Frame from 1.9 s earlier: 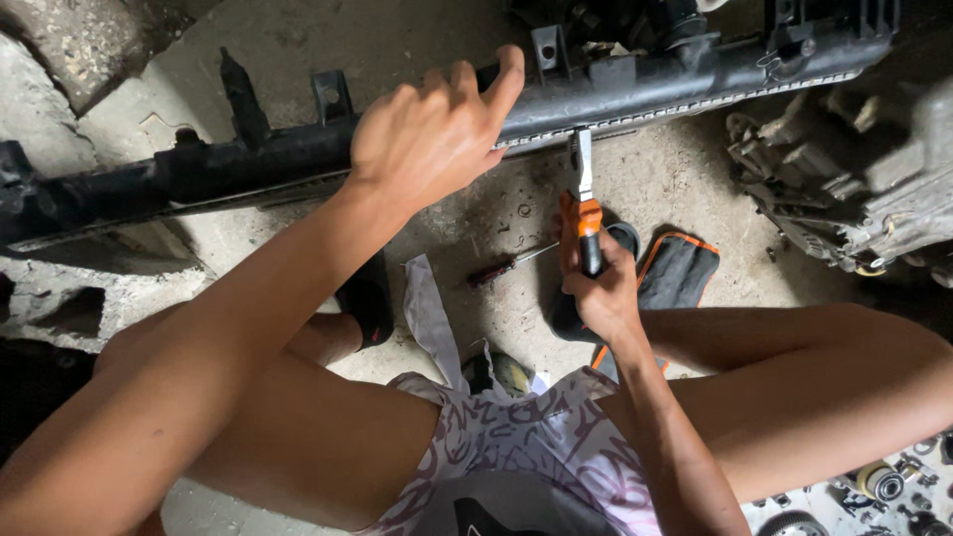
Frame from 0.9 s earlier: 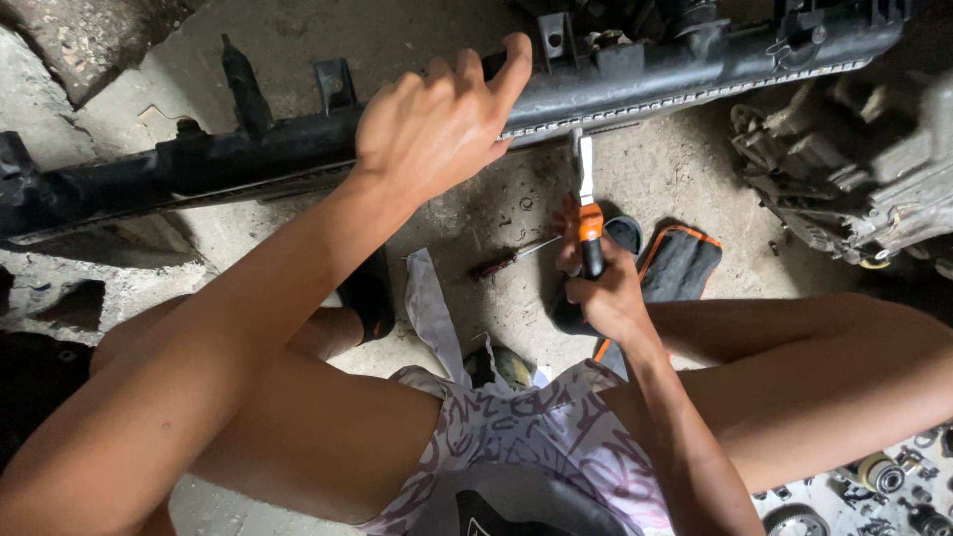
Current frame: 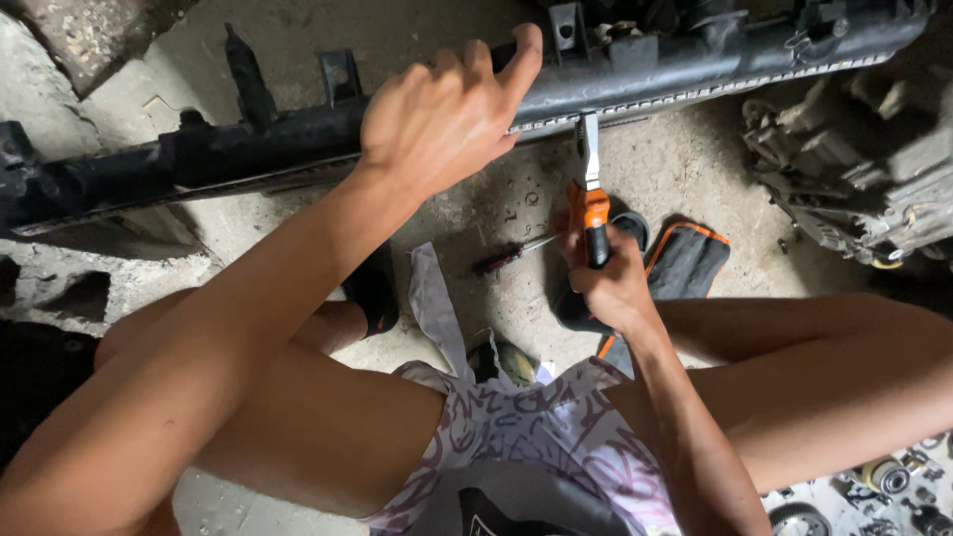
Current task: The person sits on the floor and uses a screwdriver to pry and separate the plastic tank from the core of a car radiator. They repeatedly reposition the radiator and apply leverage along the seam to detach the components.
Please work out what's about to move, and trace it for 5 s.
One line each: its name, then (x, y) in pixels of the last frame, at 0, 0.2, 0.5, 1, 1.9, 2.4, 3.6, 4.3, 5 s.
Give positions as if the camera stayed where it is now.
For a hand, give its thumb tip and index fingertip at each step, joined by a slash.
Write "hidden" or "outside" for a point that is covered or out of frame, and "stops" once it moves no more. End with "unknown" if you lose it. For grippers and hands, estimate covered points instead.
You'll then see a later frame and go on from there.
orange and black pliers: (591, 199) (585, 203) (581, 199) (569, 207) (553, 212) (518, 209) (496, 221) (465, 216) (456, 217)
car radiator with black plastic tank: (462, 116) (463, 116) (462, 116) (461, 117) (465, 121) (450, 122) (441, 123) (431, 126) (431, 125)
left hand: (501, 133)/(519, 28) (499, 129)/(519, 29) (503, 132)/(520, 28) (503, 135)/(521, 28) (475, 136)/(502, 14) (442, 153)/(426, 55) (406, 149)/(413, 51) (388, 157)/(384, 71) (381, 154)/(377, 70)
right hand: (578, 278)/(574, 256) (572, 277)/(570, 253) (567, 265)/(563, 249) (559, 277)/(551, 249) (543, 281)/(535, 256) (510, 276)/(505, 258) (496, 292)/(485, 262) (455, 278)/(454, 270) (447, 279)/(443, 264)

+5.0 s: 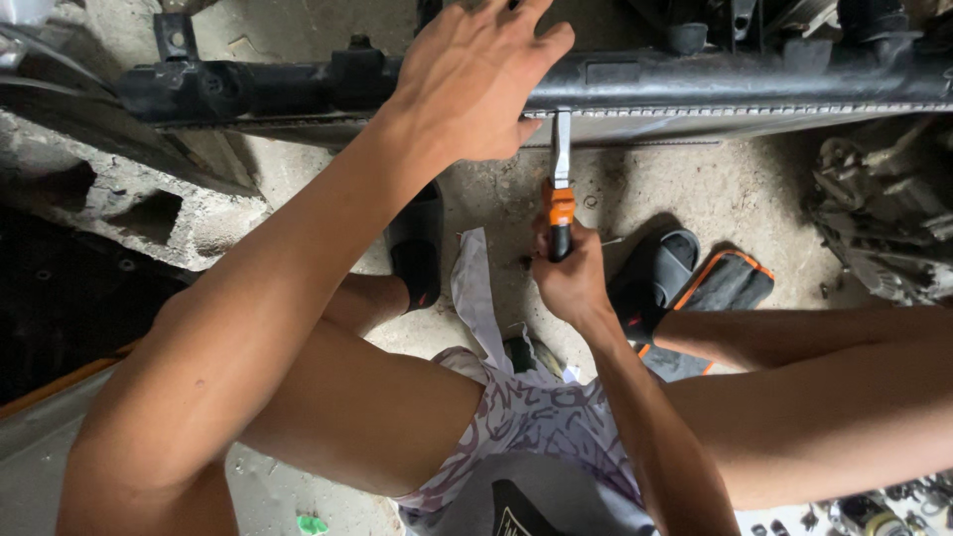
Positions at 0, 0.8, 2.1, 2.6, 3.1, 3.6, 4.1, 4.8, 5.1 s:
orange and black pliers: (561, 199) (551, 197) (495, 194) (438, 198) (379, 206) (365, 225) (267, 212) (244, 197) (239, 199)
car radiator with black plastic tank: (584, 98) (590, 98) (575, 103) (566, 101) (548, 98) (537, 97) stops
left hand: (522, 120)/(548, 33) (513, 125)/(553, 24) (390, 46)/(353, 32) (337, 23)/(315, 56) (289, 4)/(281, 41) (136, 6)/(147, 6) (42, 38)/(70, 85) (237, 225)/(249, 213) (243, 225)/(264, 214)
right hand: (538, 260)/(540, 245) (533, 257)/(526, 242) (481, 259)/(474, 240) (436, 266)/(424, 241) (384, 274)/(371, 255) (375, 288)/(358, 267) (279, 289)/(254, 251) (231, 256)/(223, 238) (228, 252)/(221, 249)

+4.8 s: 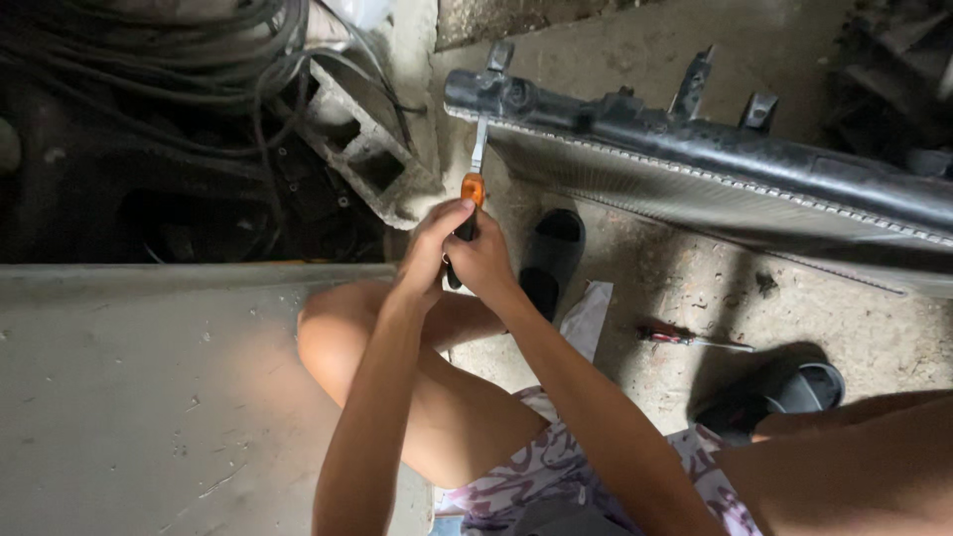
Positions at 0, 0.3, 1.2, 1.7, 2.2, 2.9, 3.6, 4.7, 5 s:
orange and black pliers: (472, 191) (471, 191) (505, 235) (708, 341) outside outside outside outside outside
left hand: (462, 208)/(465, 204) (469, 210)/(479, 208) (517, 209)/(482, 154) outside unknown
right hand: (443, 230)/(442, 215) (444, 226)/(439, 222) (480, 281)/(481, 257) (675, 380)/(673, 348) (935, 530)/(931, 466) outside outside outside outside

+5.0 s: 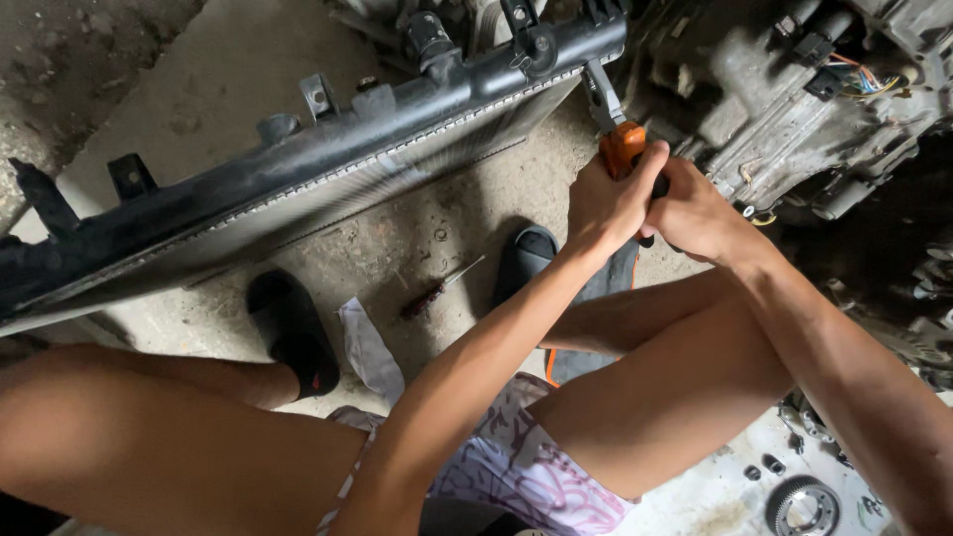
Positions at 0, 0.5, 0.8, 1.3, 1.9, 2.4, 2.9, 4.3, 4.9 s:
orange and black pliers: (622, 143) (622, 145) (615, 149) (611, 150) (605, 151) (600, 152) (593, 154) (599, 154) (590, 158)
left hand: (664, 148)/(639, 168) (660, 146)/(634, 172) (652, 150)/(628, 165) (647, 152)/(622, 185) (639, 153)/(619, 184) (635, 158)/(615, 174) (627, 160)/(609, 180) (639, 165)/(600, 170) (629, 172)/(590, 165)
right hand: (642, 222)/(637, 186) (640, 217)/(629, 192) (634, 227)/(621, 193) (631, 220)/(618, 208) (623, 219)/(611, 203) (612, 228)/(600, 193) (608, 234)/(598, 198) (608, 244)/(583, 222) (610, 249)/(591, 220)

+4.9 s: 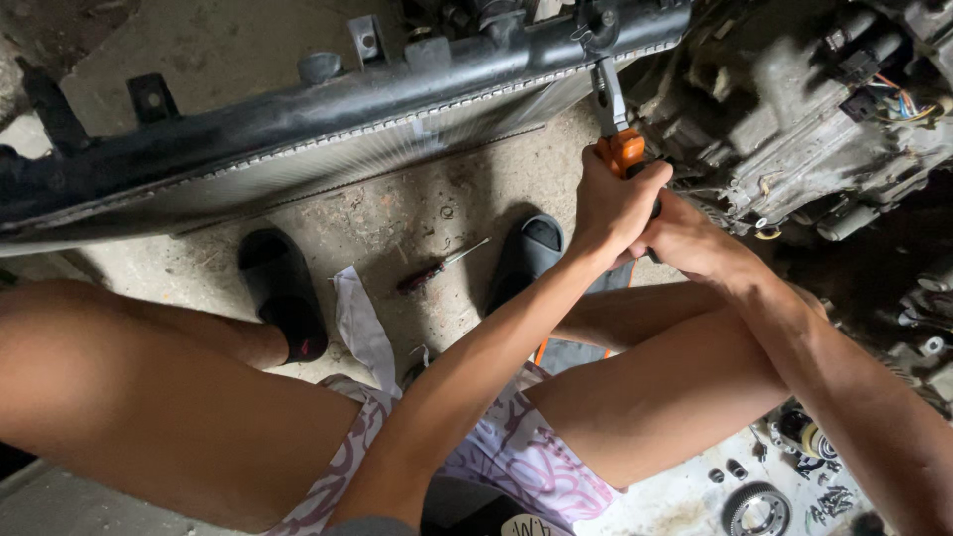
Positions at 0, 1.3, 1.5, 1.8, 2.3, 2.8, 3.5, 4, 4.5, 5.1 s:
orange and black pliers: (622, 147) (620, 150) (614, 151) (616, 148) (615, 145) (600, 152) (608, 148) (600, 150) (605, 148) (595, 153)
left hand: (663, 166)/(620, 156) (655, 170)/(609, 154) (653, 168)/(609, 152) (649, 162)/(611, 151) (646, 159)/(614, 152) (635, 167)/(599, 153) (633, 162)/(603, 158) (631, 166)/(598, 146) (633, 154)/(599, 141) (629, 163)/(589, 144)
right hand: (630, 242)/(613, 211) (620, 244)/(610, 218) (617, 245)/(611, 212) (614, 230)/(608, 223) (611, 234)/(606, 208) (605, 242)/(601, 209) (603, 238)/(592, 216) (594, 236)/(590, 213) (586, 219)/(586, 203) (594, 242)/(587, 209)

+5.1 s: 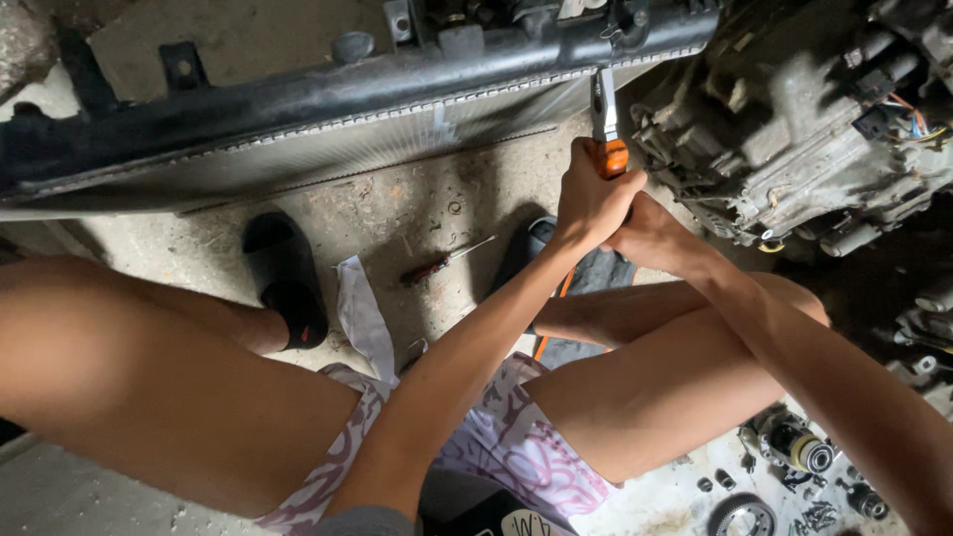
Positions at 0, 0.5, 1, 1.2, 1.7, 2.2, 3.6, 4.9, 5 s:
orange and black pliers: (610, 155) (578, 164) (576, 161) (575, 162) (578, 160) (579, 158) (541, 169) (545, 184) (543, 184)
left hand: (645, 166)/(605, 145) (612, 174)/(579, 158) (603, 176)/(571, 159) (604, 179)/(570, 159) (604, 181)/(568, 160) (605, 173)/(578, 169) (568, 194)/(542, 178) unknown
right hand: (603, 243)/(598, 211) (579, 250)/(578, 224) (571, 249)/(570, 220) (569, 249)/(570, 222) (571, 249)/(568, 222) (580, 241)/(572, 224) (534, 250)/(533, 214) (540, 272)/(511, 218) (540, 273)/(511, 219)

